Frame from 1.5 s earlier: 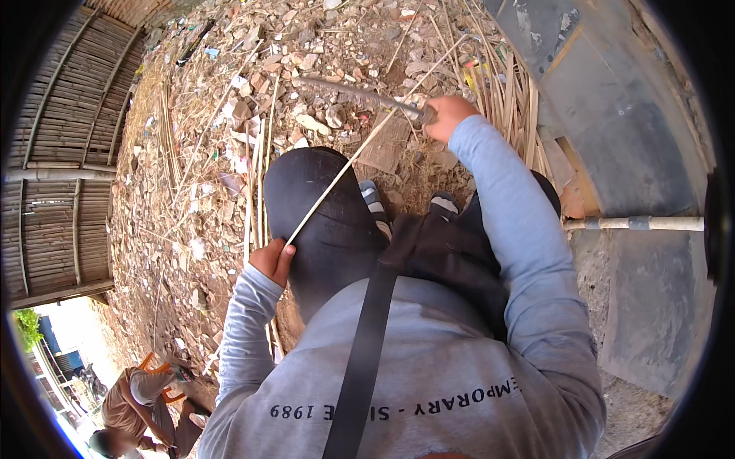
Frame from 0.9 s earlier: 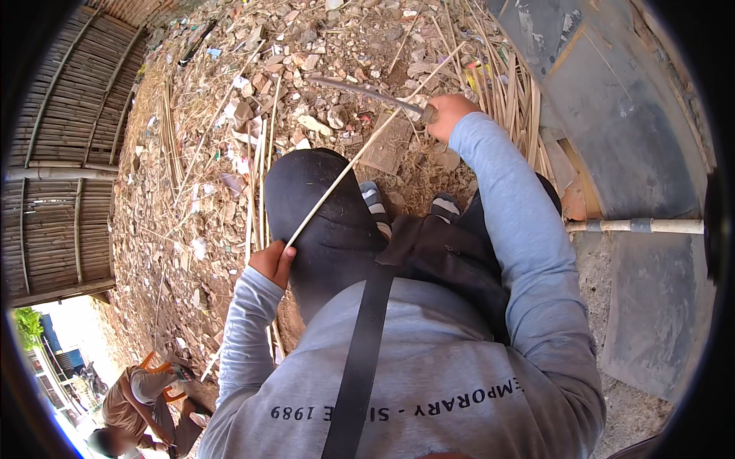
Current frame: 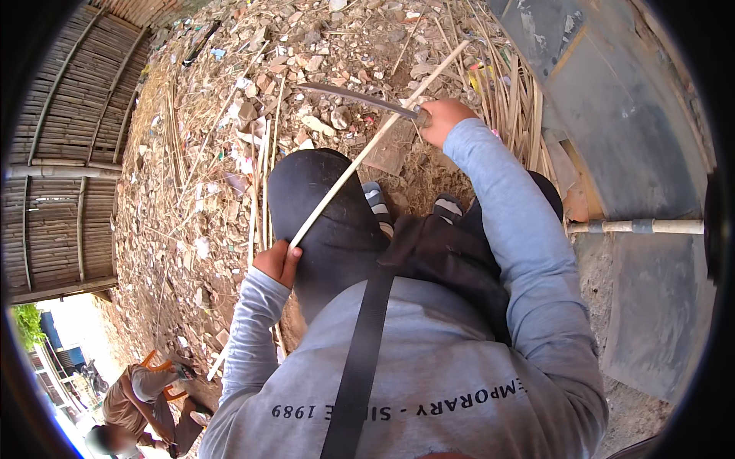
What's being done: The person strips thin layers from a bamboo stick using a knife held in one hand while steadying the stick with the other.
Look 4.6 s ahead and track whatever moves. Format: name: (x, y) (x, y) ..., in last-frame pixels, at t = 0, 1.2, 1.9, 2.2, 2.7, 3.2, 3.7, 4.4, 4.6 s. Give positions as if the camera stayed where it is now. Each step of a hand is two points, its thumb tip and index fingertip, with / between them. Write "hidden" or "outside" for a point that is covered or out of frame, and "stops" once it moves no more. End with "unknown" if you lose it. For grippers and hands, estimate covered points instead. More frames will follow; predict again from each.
thin bamboo stick: (348, 173) (343, 169) (338, 169) (337, 175) (339, 179) (337, 178) (332, 178) stops
long-bladed knife: (373, 100) (367, 109) (390, 85) (380, 98) (383, 105) (384, 94) (390, 78) (388, 76) (362, 116)
left hand: (299, 250)/(285, 260) (297, 246)/(286, 259) (296, 248)/(286, 259) (291, 261)/(281, 271) (287, 258)/(278, 265) (285, 261)/(275, 271) (279, 265)/(271, 277) stops
right hand: (428, 129)/(425, 115) (429, 126)/(428, 115) (440, 116)/(441, 107) (433, 129)/(431, 114) (436, 130)/(438, 117) (435, 123)/(433, 110) (440, 116)/(442, 102) (442, 113)/(444, 101) (427, 128)/(424, 111)

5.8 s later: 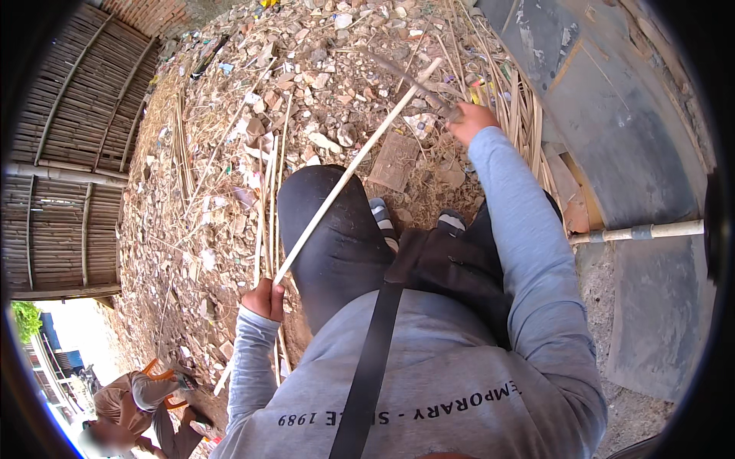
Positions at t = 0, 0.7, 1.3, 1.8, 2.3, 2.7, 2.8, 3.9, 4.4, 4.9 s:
thin bamboo stick: (334, 193) (329, 180) (341, 192) (346, 186) stops
long-bladed knife: (416, 85) (354, 156) (339, 176) (380, 111) (376, 111) (376, 114) (351, 148) (343, 150) (352, 133) (346, 160)
left hand: (280, 284)/(272, 291) (295, 266)/(286, 273) (299, 263)/(293, 278) stops
right hand: (448, 129)/(452, 120) (414, 168)/(415, 153) (405, 177)/(400, 161) (423, 144)/(423, 135) (422, 140)/(423, 129) (416, 148)/(419, 135) (409, 165)/(410, 149) (401, 171)/(400, 156) (406, 159)/(412, 144) (403, 174)/(412, 160)

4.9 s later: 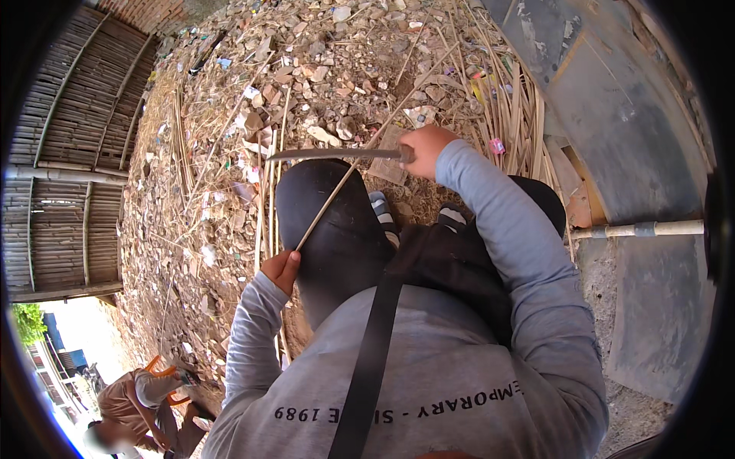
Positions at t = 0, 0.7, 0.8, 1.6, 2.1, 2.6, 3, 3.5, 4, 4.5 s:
long-bladed knife: (346, 153) (358, 132) (354, 137) (364, 120) (355, 141) (379, 111) (394, 100) (386, 93) (361, 130) (376, 122)
left hand: (296, 253)/(295, 268) (296, 267)/(293, 280) (297, 270)/(293, 282) (303, 263)/(293, 276) stops
right hand: (404, 167)/(413, 153) (413, 152)/(416, 133) (411, 156)/(413, 137) (415, 150)/(418, 136) (411, 158)/(412, 141) (420, 145)/(424, 127) (431, 132)/(433, 121) (424, 131)/(429, 120) (417, 150)/(421, 134) (431, 151)/(432, 134)

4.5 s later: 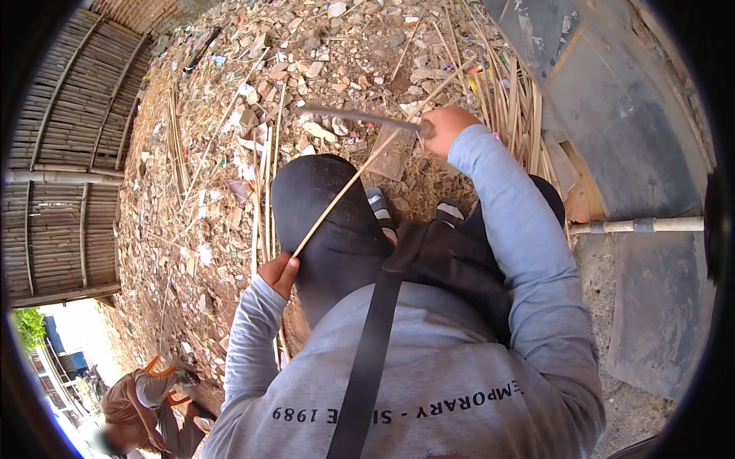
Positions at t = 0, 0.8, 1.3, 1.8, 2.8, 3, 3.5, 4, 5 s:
long-bladed knife: (371, 118) (375, 108) (385, 96) (404, 92) (368, 110) (380, 99) (394, 99) (354, 123) (378, 120)
left hand: (296, 260)/(291, 273) (293, 258)/(293, 272) (294, 258)/(292, 273) (295, 258)/(290, 274) (292, 258)/(290, 274) (291, 256)/(290, 275) (291, 255)/(291, 272) (291, 256)/(291, 274) (295, 274)/(293, 290)
right hand: (427, 146)/(427, 129) (430, 134)/(433, 123) (433, 132)/(438, 119) (445, 128)/(449, 117) (425, 140)/(430, 123) (421, 134)/(428, 121) (423, 130)/(429, 118) (412, 145)/(414, 132) (417, 150)/(422, 134)

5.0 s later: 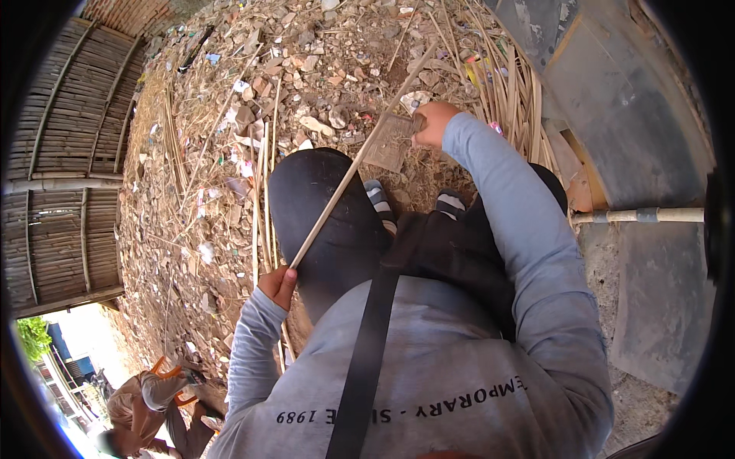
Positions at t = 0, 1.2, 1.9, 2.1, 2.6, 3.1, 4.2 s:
long-bladed knife: (373, 111) (347, 124) (348, 112) (338, 152) (361, 110) (340, 126) (337, 141)
left hand: (294, 271)/(294, 288) (300, 267)/(297, 282) (294, 262)/(295, 279) (295, 262)/(289, 277) stops
right hand: (415, 141)/(419, 125) (400, 145)/(401, 130) (399, 145)/(399, 128) (402, 155)/(401, 134) (414, 141)/(413, 121) (408, 145)/(408, 125) (403, 153)/(406, 141)

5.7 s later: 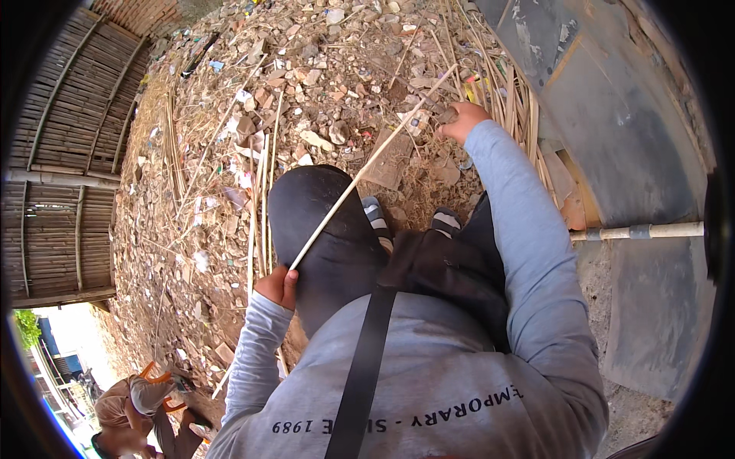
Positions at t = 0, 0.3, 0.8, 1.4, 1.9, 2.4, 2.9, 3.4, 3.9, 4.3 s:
thin bamboo stick: (343, 195) (344, 197) (344, 196) (335, 190) (340, 201) (340, 198) (341, 195) (335, 188) (329, 205) (326, 210)
long-bladed knife: (411, 98) (390, 124) (406, 101) (380, 103) (352, 151) (345, 154) (388, 113) (407, 98) (379, 123) (360, 133)
left hand: (293, 270)/(283, 284) (295, 272)/(284, 285) (295, 271)/(284, 283) (290, 267)/(285, 280) (290, 273)/(279, 288) (291, 271)/(280, 286) (293, 268)/(283, 282) (286, 268)/(280, 281) (278, 287)/(272, 302) (276, 286)/(271, 299)
right hand: (435, 131)/(441, 122) (428, 156)/(433, 142) (431, 138)/(438, 128) (421, 138)/(430, 123) (414, 162)/(420, 149) (406, 174)/(407, 156) (421, 150)/(424, 131) (431, 136)/(438, 120) (423, 156)/(424, 140) (415, 159)/(419, 142)

